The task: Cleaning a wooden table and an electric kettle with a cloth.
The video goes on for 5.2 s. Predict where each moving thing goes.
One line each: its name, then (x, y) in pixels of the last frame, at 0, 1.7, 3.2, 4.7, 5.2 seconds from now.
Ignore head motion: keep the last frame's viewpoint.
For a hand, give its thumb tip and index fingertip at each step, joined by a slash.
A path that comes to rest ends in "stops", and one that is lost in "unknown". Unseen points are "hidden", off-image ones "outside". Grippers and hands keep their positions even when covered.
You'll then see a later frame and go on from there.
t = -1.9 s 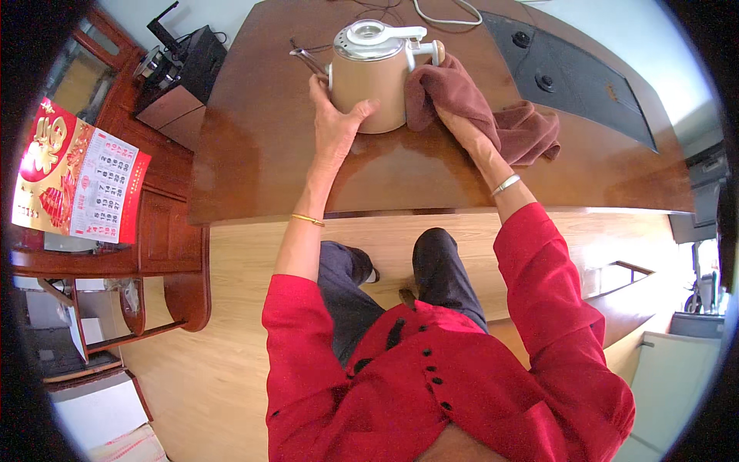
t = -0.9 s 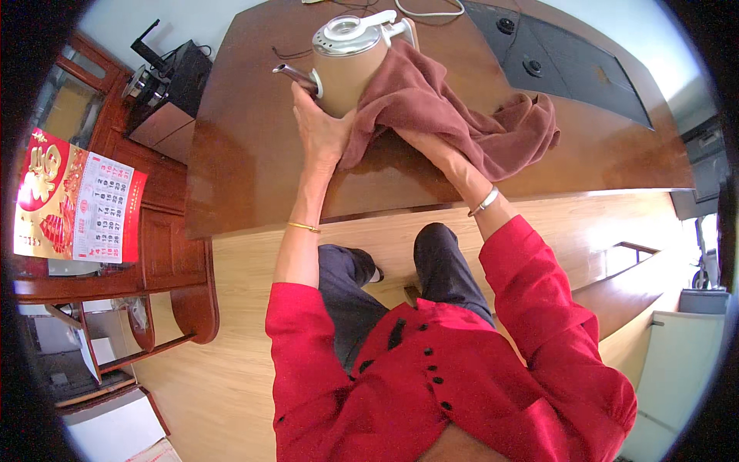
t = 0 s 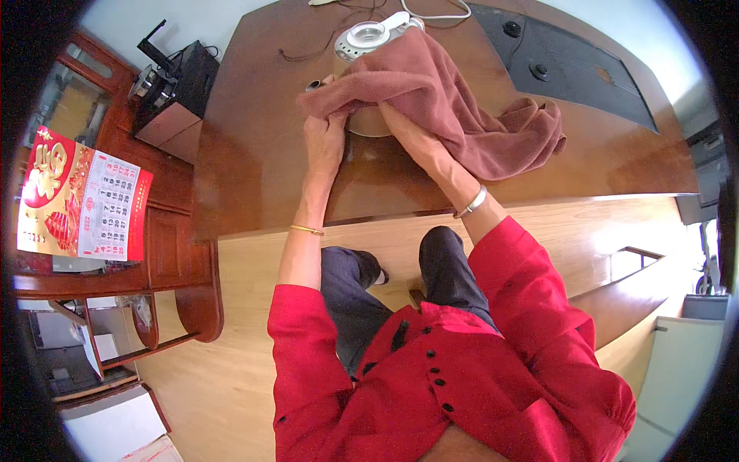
beige electric kettle: (367, 60) (365, 78) (368, 71) (370, 55) (372, 55)
reddish-brown cloth: (439, 102) (456, 116) (453, 128) (427, 115) (431, 116)
left hand: (343, 100)/(333, 82) (352, 117)/(332, 84) (353, 113)/(336, 86) (359, 108)/(342, 86) (354, 107)/(337, 84)
right hand: (373, 90)/(367, 88) (404, 100)/(400, 91) (396, 131)/(388, 124) (393, 125)/(392, 114) (388, 127)/(389, 116)

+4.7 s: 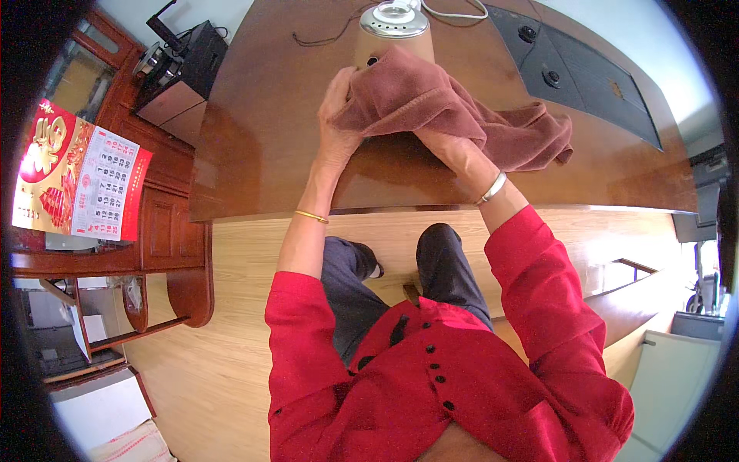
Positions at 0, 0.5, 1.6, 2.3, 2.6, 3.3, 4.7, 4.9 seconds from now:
beige electric kettle: (394, 44) (395, 44) (394, 49) (393, 42) (398, 40) (401, 56) (399, 56) (406, 56)
reddish-brown cloth: (445, 110) (448, 112) (453, 114) (444, 106) (445, 106) (473, 107) (458, 122) (463, 123)
right hand: (409, 117)/(409, 106) (404, 118)/(405, 108) (420, 109)/(419, 101) (399, 101)/(399, 92) (398, 94)/(395, 81) (461, 110)/(456, 96) (455, 144)/(451, 131) (449, 138)/(445, 125)

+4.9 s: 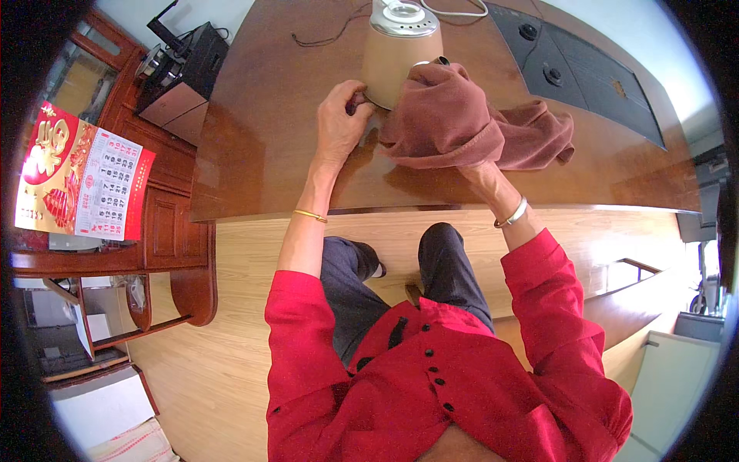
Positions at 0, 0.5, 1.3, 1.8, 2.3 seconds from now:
beige electric kettle: (402, 55) (394, 54) (410, 30) (400, 45) (405, 46)
reddish-brown cloth: (462, 121) (447, 117) (450, 109) (446, 118) (458, 129)
left hand: (367, 104)/(361, 85) (365, 103)/(361, 86) (364, 105)/(363, 93) (360, 106)/(359, 95) outside
right hand: (447, 137)/(444, 124) (427, 128)/(423, 116) (430, 119)/(427, 108) (428, 116)/(420, 105) (433, 114)/(421, 101)

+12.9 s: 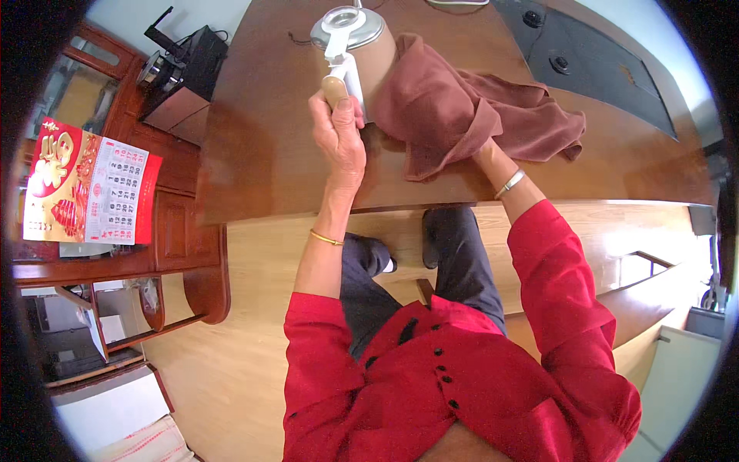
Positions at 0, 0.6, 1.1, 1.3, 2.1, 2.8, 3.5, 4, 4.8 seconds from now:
beige electric kettle: (356, 60) (361, 65) (356, 67) (356, 65) (358, 66) (355, 56) (403, 48) (401, 45) (429, 36)
reddish-brown cloth: hidden hidden (477, 127) (482, 133) (324, 139) (336, 141) (357, 120) (376, 128) (393, 91)
left hand: (343, 95)/(344, 93) (346, 96)/(342, 93) (355, 106)/(330, 89) (341, 108)/(314, 95) (226, 133)/(230, 125) (303, 75)/(299, 59) (286, 24)/(298, 27) (350, 67)/(350, 62) outside

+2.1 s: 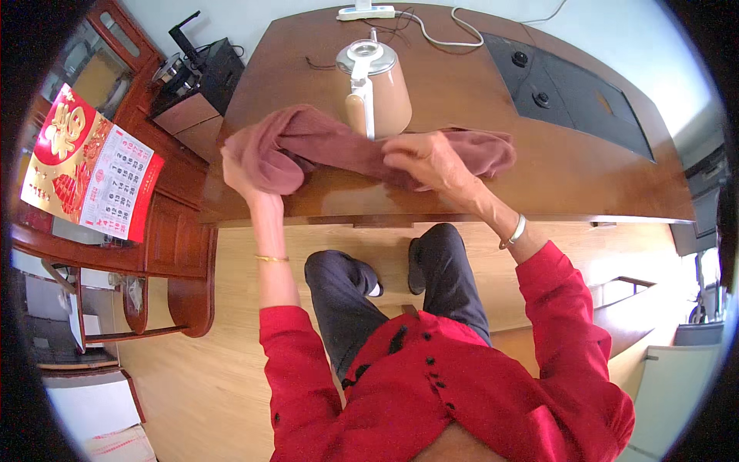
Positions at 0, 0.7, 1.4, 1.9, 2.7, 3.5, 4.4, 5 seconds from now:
beige electric kettle: (376, 90) (374, 82) (410, 80) (408, 78) (432, 72) (430, 66) (409, 70) (414, 77)
reddish-brown cloth: (341, 148) (350, 151) (364, 139) (379, 149) (399, 115) (409, 119) (407, 140) (387, 127)
left hand: (253, 132)/(257, 127) (328, 93)/(328, 79) (315, 48)/(323, 53) (362, 93)/(362, 89) (425, 18)/(411, 14) (404, 23)/(399, 15) (386, 83)/(360, 45) (393, 26)/(391, 16)
right hand: (390, 161)/(387, 152) (349, 133)/(362, 126) (443, 96)/(451, 106) (441, 97)/(449, 101) (437, 99)/(449, 101) (443, 97)/(448, 93) (437, 98)/(449, 99) (438, 98)/(448, 102)

